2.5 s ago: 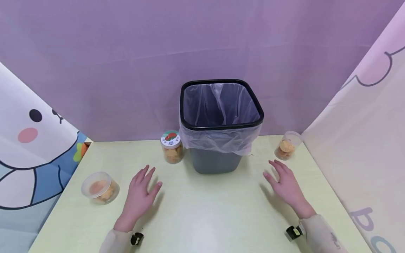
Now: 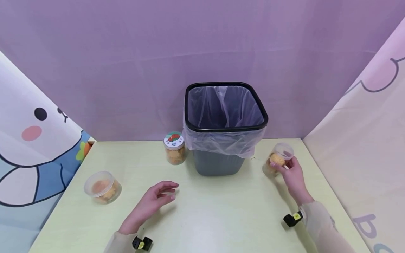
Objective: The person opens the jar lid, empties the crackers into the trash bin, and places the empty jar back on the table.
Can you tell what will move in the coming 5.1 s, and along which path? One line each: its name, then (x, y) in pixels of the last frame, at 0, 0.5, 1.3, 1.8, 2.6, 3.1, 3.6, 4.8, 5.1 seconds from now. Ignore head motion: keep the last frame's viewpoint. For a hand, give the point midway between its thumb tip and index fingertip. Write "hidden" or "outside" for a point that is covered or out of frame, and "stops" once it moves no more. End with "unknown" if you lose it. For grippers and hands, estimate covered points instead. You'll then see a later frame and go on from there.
small clear plastic jar of crackers: (278, 160) (261, 173) (225, 191) (211, 195) (208, 198) stops
clear round jar lid: (283, 151) (266, 165) (227, 183) (213, 188) (208, 191) stops
left hand: (175, 190) (175, 186) (191, 188) (199, 188) (208, 191) stops
right hand: (277, 158) (259, 172) (223, 191) (209, 195) (205, 198) stops

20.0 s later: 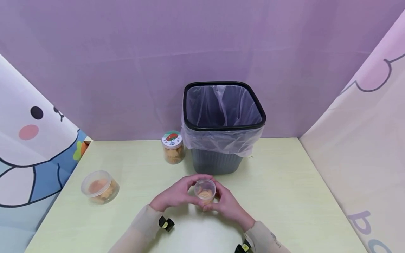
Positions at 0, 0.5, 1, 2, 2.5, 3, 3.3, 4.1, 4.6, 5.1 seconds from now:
clear round jar lid: (204, 189) (204, 186) (202, 186) (181, 180) (178, 182) (179, 187) stops
left hand: (207, 191) (207, 188) (206, 187) (184, 180) (181, 179) (182, 185) (182, 185) (179, 177) (179, 164) (181, 140)

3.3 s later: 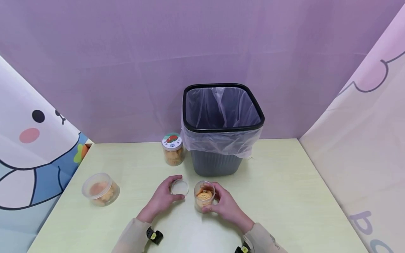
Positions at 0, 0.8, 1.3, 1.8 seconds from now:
left hand: (182, 187) (179, 179) (179, 165) (180, 142)

